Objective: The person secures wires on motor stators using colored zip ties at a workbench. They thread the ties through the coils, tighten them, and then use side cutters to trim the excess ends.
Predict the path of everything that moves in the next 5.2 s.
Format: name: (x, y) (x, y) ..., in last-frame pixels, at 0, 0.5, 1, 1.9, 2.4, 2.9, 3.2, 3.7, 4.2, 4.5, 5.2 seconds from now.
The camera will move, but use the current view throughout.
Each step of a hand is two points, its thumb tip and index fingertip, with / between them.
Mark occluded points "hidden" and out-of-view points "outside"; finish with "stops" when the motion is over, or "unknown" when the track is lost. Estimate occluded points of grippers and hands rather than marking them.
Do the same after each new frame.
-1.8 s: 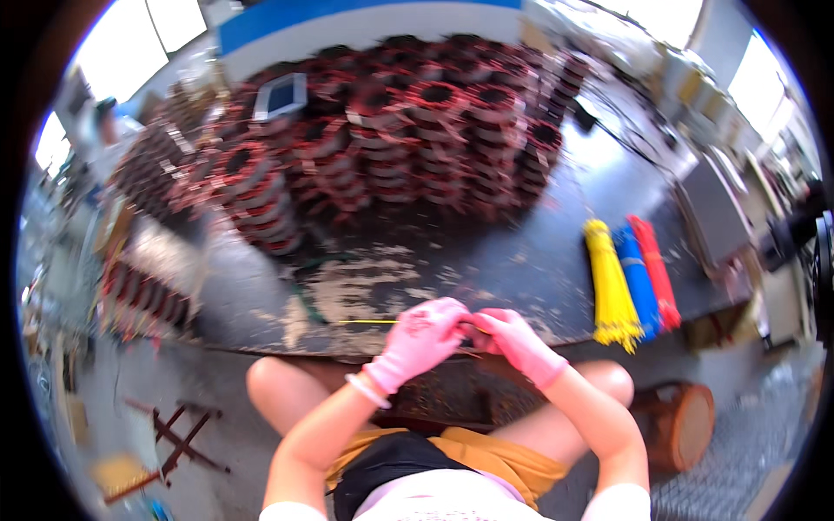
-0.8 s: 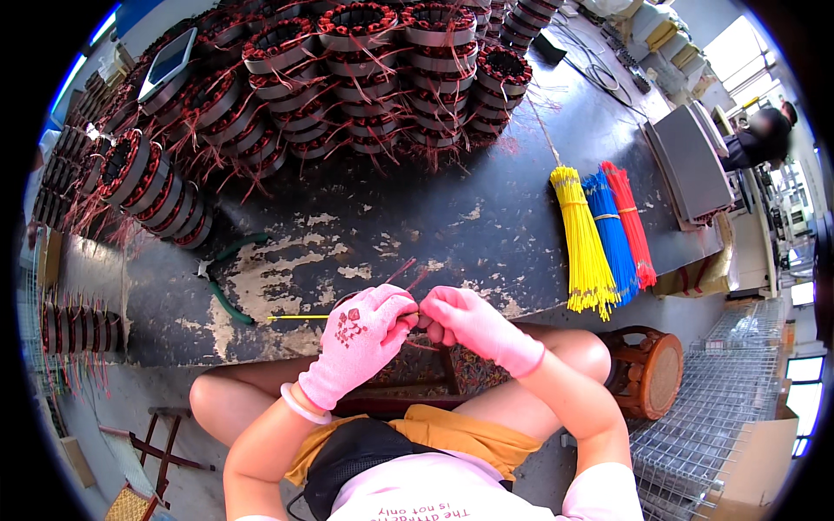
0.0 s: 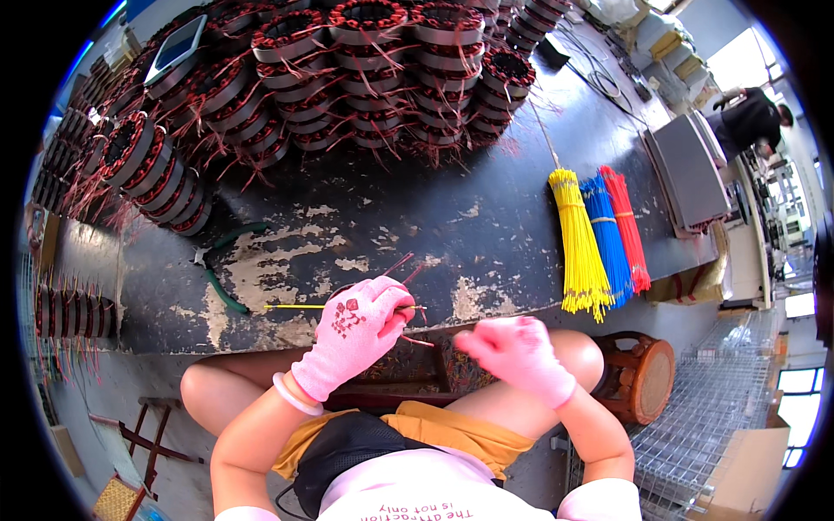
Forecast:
motor stator with red coils: (383, 317) (384, 318) (382, 320) (383, 318) (375, 324) (362, 324) (361, 324) (364, 323) (363, 324) (380, 322) (380, 322)
yellow wire tie: (302, 307) (305, 305) (306, 306) (306, 306) (299, 311) (388, 308) (386, 306) (391, 308) (392, 309) (309, 298) (309, 298)
blue wire tie: hidden hidden hidden hidden hidden hidden hidden hidden hidden (638, 306) (387, 278)
left hand: (400, 316)/(406, 307) (401, 316)/(407, 307) (403, 316)/(406, 308) (406, 317)/(407, 307) (381, 301)/(387, 277) (367, 285)/(375, 274) (364, 288)/(373, 273) (367, 291)/(376, 272) (374, 292)/(381, 275) (405, 299)/(415, 257) (379, 294)/(387, 268)
right hand: (461, 334)/(478, 331) (422, 307)/(423, 314) (436, 312)/(432, 305) (429, 322)/(422, 309) (430, 322)/(406, 306) (618, 297)/(624, 305) (621, 291)/(621, 297) (612, 287)/(617, 287) (634, 293)/(633, 299) (630, 322)/(634, 324) (402, 290)/(399, 284)

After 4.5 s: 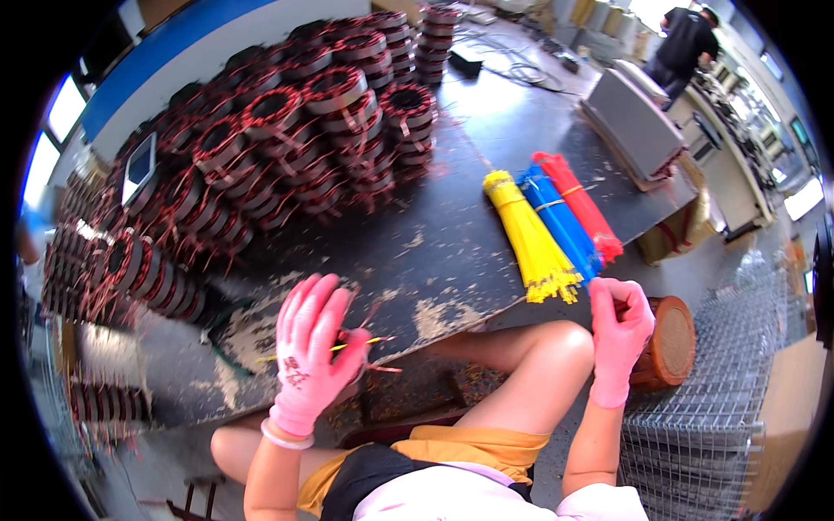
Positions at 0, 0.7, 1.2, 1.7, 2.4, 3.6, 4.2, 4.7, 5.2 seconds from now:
blue wire tie: (586, 272) (335, 322) (262, 378) (278, 376) (277, 371) (279, 364) (278, 363) stops
left hand: (357, 334)/(347, 298) (346, 336)/(344, 313) (360, 344)/(357, 333) (372, 346)/(366, 336) (374, 350)/(372, 341) (376, 353)/(376, 344) (373, 354)/(375, 343) (365, 357)/(367, 350) (366, 357)/(369, 347)
right hand: (583, 290)/(589, 291) (367, 328)/(364, 323) (383, 333)/(376, 325) (379, 328)/(379, 326) (391, 343)/(389, 345) (389, 347)/(393, 340) (394, 350)/(392, 343) (425, 349)/(444, 347) (386, 350)/(385, 364)

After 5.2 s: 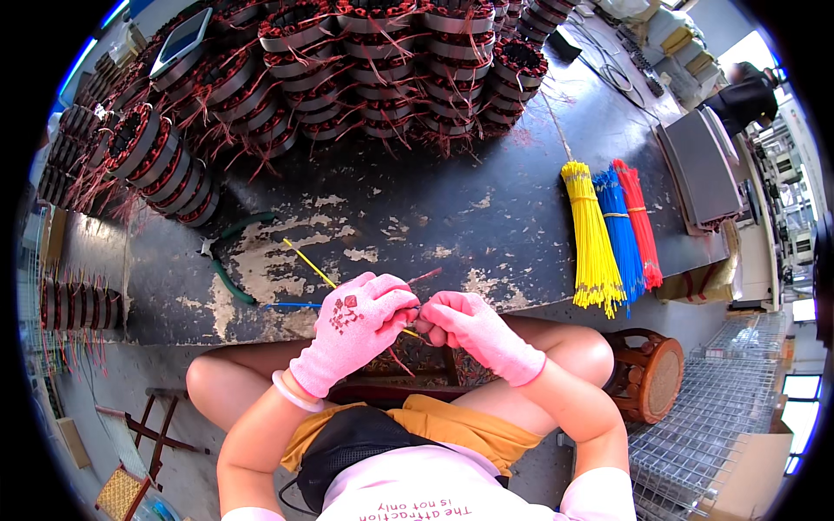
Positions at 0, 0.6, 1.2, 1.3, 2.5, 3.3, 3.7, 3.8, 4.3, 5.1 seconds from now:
motor stator with red coils: (380, 326) (379, 327) (377, 322) (377, 321) (374, 318) (362, 314) (358, 313) (355, 312) (359, 313) (376, 324)
blue wire tie: (302, 305) (305, 302) (394, 317) (395, 317) (520, 349) stops
left hand: (401, 314)/(409, 304) (402, 316)/(408, 307) (380, 304)/(391, 282) (378, 301)/(391, 279) (365, 294)/(378, 269) (361, 324)/(366, 288) (347, 319)/(356, 300) (339, 320)/(348, 302) (340, 303)/(352, 287) (377, 297)/(388, 271)
right hand: (426, 312)/(418, 326) (431, 310)/(431, 308) (429, 317)/(403, 302) (428, 316)/(401, 302) (652, 262)/(651, 262) (659, 275)/(655, 275) (659, 270)/(659, 270) (659, 271)/(659, 271) (659, 268)/(659, 267) (666, 274)/(664, 273)

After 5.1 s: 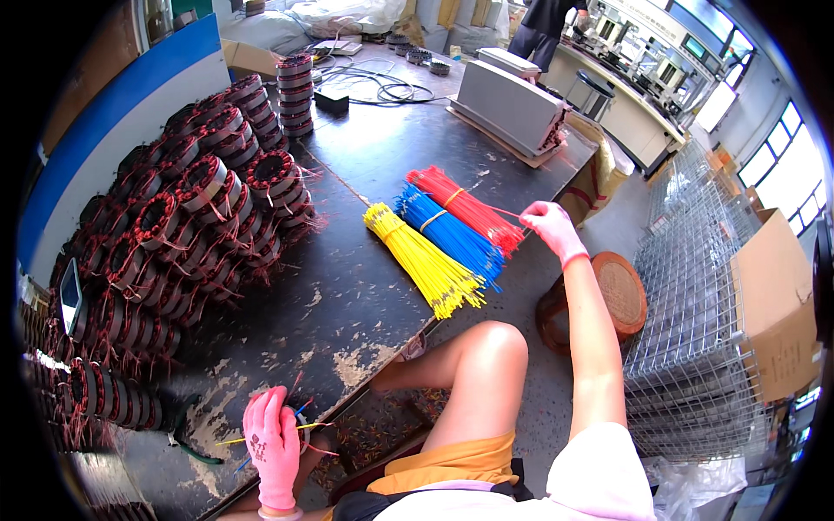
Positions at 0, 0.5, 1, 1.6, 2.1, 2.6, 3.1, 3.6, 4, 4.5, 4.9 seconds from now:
motor stator with red coils: (294, 434) (296, 431) (297, 429) (288, 436) (287, 435) (281, 435) (273, 426) stops
red wire tie: (495, 208) (290, 342) (287, 393) (235, 450) (238, 454) (241, 463) (248, 452) stops
left hand: (286, 414)/(280, 392) (313, 416)/(293, 390) (285, 407)/(275, 390) (292, 412)/(288, 402) (298, 414)/(289, 404) (303, 414)/(294, 406) (309, 413)/(303, 406) stops
right hand: (525, 220)/(525, 220) (406, 361)/(407, 352) (305, 395)/(301, 394) (307, 394)/(296, 389) (298, 392)/(291, 389) (299, 395)/(298, 390) (326, 409)/(304, 390) (317, 402)/(312, 392) stops

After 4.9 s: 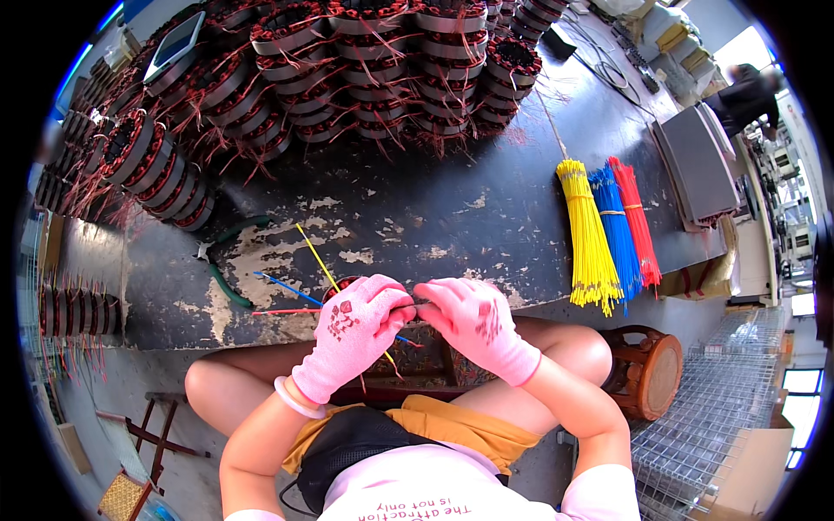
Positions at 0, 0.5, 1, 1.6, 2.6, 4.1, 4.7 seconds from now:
red wire tie: (294, 311) (297, 309) (291, 311) (292, 310) (351, 318) hidden hidden
green-handled side cutters: (219, 255) (219, 255) (219, 255) (219, 255) (219, 255) (246, 240) (171, 323)
left hand: (402, 313)/(403, 304) (400, 315)/(406, 306) (392, 315)/(397, 308) (394, 317)/(399, 308) (341, 365)/(367, 284) (408, 256)/(415, 231) (405, 298)/(404, 268)
right hand: (419, 309)/(424, 293) (427, 303)/(425, 306) (418, 314)/(417, 288) (413, 311)/(415, 309) (425, 313)/(392, 299) (269, 271)/(281, 216) (215, 345)/(203, 324)

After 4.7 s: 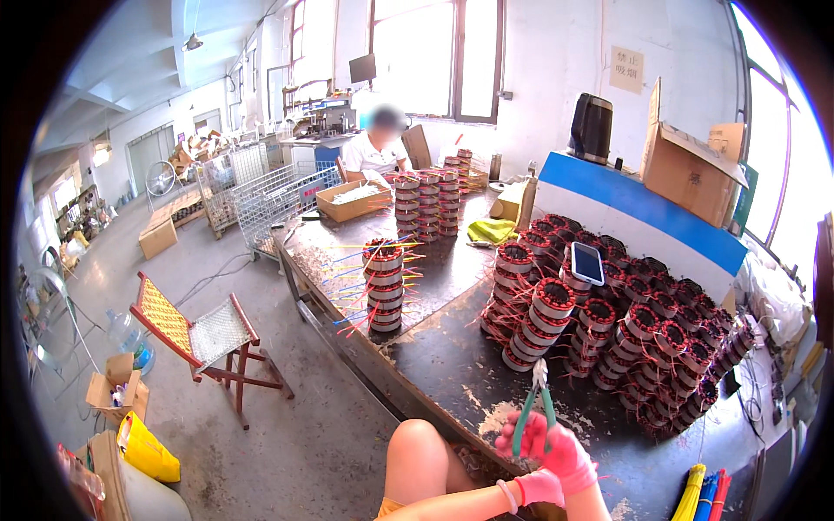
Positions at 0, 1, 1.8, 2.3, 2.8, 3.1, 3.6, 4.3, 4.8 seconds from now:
green-handled side cutters: (537, 401) (648, 480) (654, 479) (656, 477) (656, 481) stops
left hand: (579, 496)/(587, 482) (561, 498)/(587, 456) (564, 500)/(588, 457) (565, 500)/(590, 457) (566, 502)/(589, 460) stops
right hand: (545, 431)/(511, 415) (628, 481)/(639, 470) (634, 482)/(642, 471) (636, 482)/(644, 470) (636, 486)/(645, 474) (638, 488)/(643, 479) stops

